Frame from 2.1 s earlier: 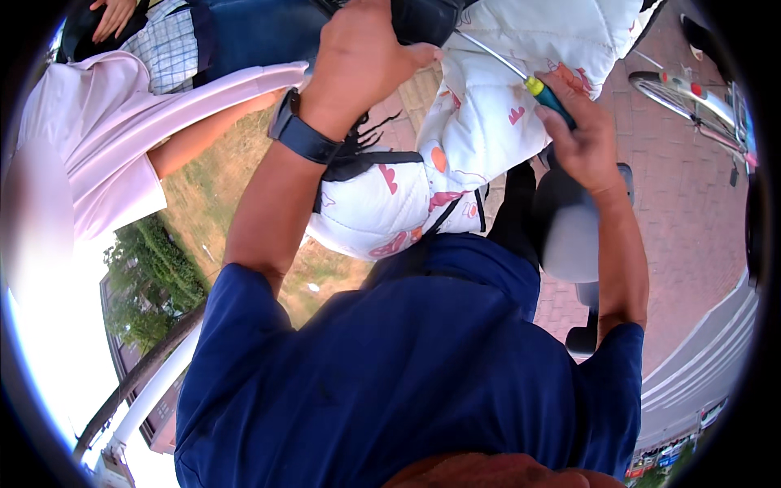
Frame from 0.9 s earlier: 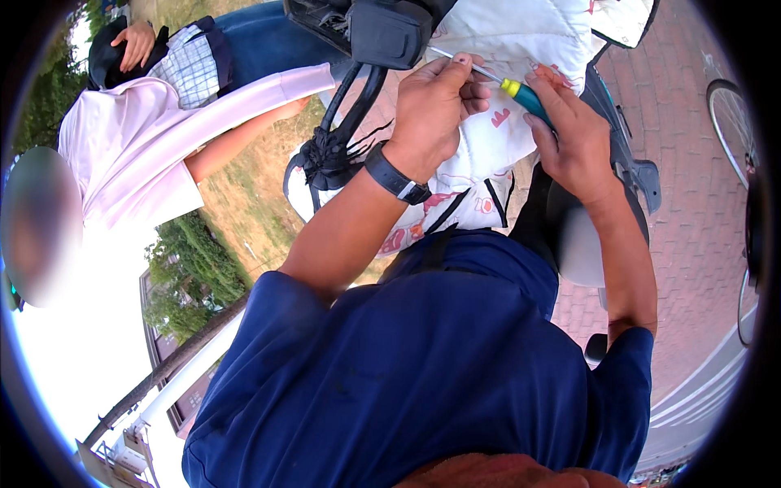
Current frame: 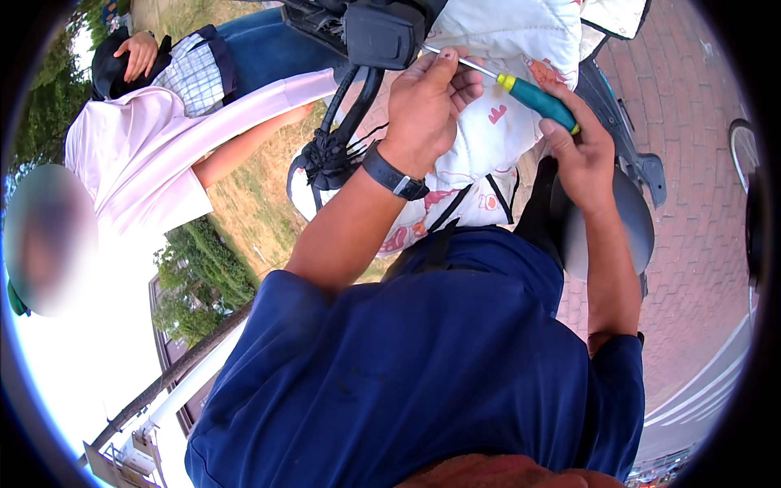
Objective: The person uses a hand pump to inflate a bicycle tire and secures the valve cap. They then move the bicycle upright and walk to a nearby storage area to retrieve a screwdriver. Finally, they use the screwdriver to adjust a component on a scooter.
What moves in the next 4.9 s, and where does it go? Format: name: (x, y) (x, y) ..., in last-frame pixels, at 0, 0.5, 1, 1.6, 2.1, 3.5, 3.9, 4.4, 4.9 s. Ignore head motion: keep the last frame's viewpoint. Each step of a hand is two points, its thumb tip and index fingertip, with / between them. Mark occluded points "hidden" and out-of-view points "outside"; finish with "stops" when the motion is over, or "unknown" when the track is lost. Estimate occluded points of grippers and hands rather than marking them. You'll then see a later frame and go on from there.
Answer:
left hand: (449, 54)/(463, 55) (448, 50)/(463, 50) (447, 50)/(462, 47) (448, 50)/(461, 47) (454, 52)/(467, 51) (456, 50)/(470, 50) (464, 53)/(479, 52) stops
right hand: (545, 127)/(545, 96) (563, 98)/(551, 86) (565, 91)/(558, 79) (566, 92)/(560, 79) (550, 106)/(555, 83) (554, 123)/(559, 81) (561, 110)/(563, 85) (574, 106)/(557, 94) (561, 128)/(542, 112)

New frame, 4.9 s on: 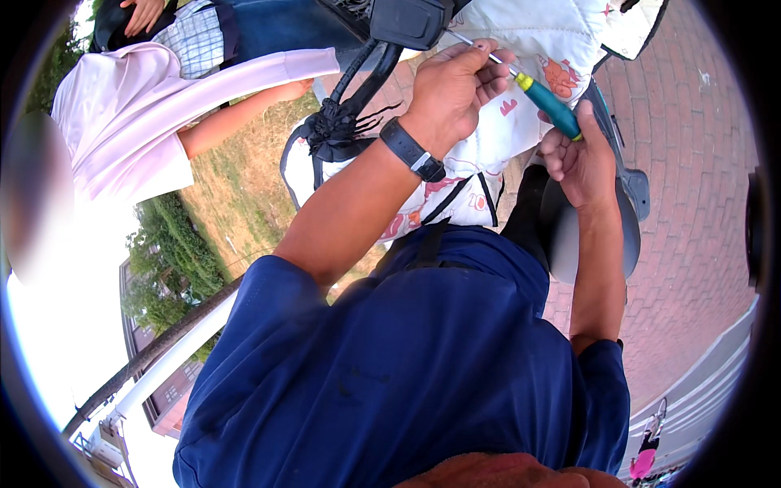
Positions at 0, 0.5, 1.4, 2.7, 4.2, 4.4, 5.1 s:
green and yellow screwdriver: (522, 81) (525, 78) (529, 74) (639, 219) (637, 218) (642, 216) (288, 88)
left hand: (483, 46)/(494, 48) (481, 47)/(492, 49) (455, 32)/(459, 29) (574, 138)/(575, 147) (580, 122)/(577, 129) (601, 127)/(594, 131) (298, 59)/(343, 69)
right hand: (568, 125)/(550, 109) (576, 104)/(561, 95) (578, 100)/(568, 87) (628, 239)/(632, 228) (628, 240)/(634, 227) (633, 240)/(636, 221) (483, 102)/(490, 73)

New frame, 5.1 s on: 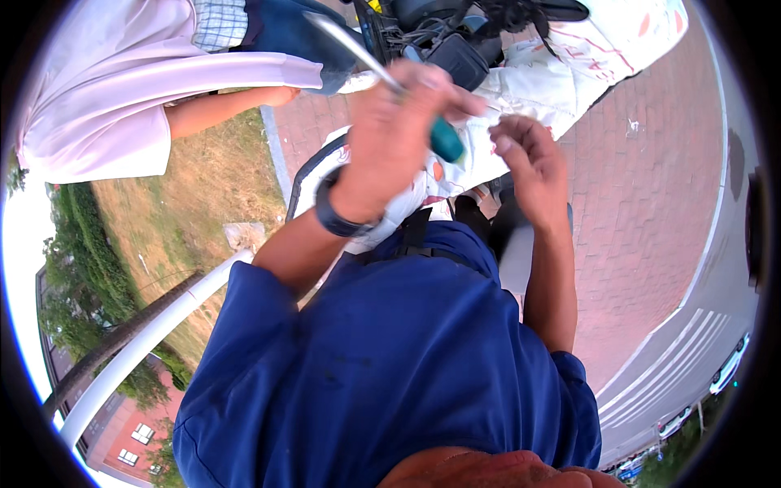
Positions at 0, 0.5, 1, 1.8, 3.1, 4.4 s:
green and yellow screwdriver: (403, 94) (409, 52) (424, 64) (424, 63) (416, 71) (410, 73)
black plastic handlebar cover: (456, 63) (466, 70) (472, 72) (469, 72) (465, 75) (472, 78)
left hand: (435, 77)/(454, 98) (433, 63)/(428, 58) (447, 85)/(437, 66) (448, 88)/(435, 72) (438, 93)/(426, 73) (445, 92)/(432, 74)
right hand: (504, 142)/(505, 122) (470, 88)/(492, 67) (473, 88)/(482, 72) (477, 78)/(478, 71) (478, 94)/(490, 69) (489, 83)/(495, 88)

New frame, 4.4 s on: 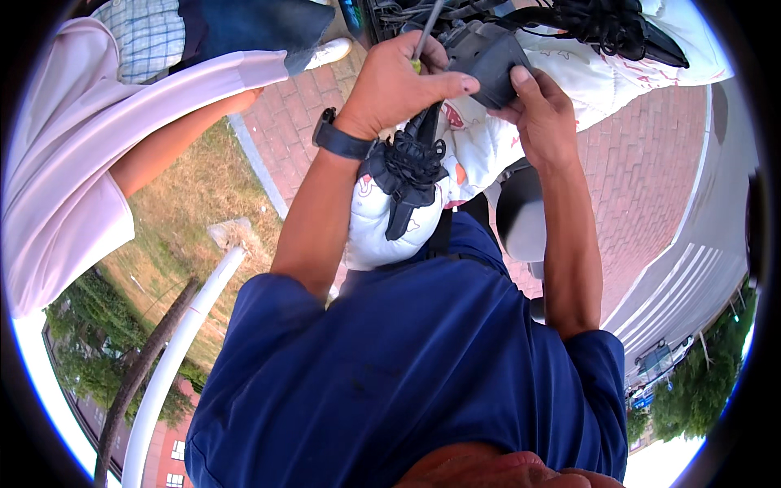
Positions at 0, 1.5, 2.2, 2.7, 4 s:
green and yellow screwdriver: (416, 62) (476, 233) (510, 215) (482, 161) hidden
black plastic handlebar cover: (491, 65) (555, 230) (557, 236) stops
left hand: (465, 87)/(443, 62) (512, 220)/(499, 211) (518, 232)/(516, 213) (422, 203)/(422, 191) (440, 211)/(444, 206)
right hand: (515, 74)/(510, 70) (538, 240)/(547, 235) (486, 242)/(484, 232) (463, 175)/(460, 182) (467, 225)/(473, 220)

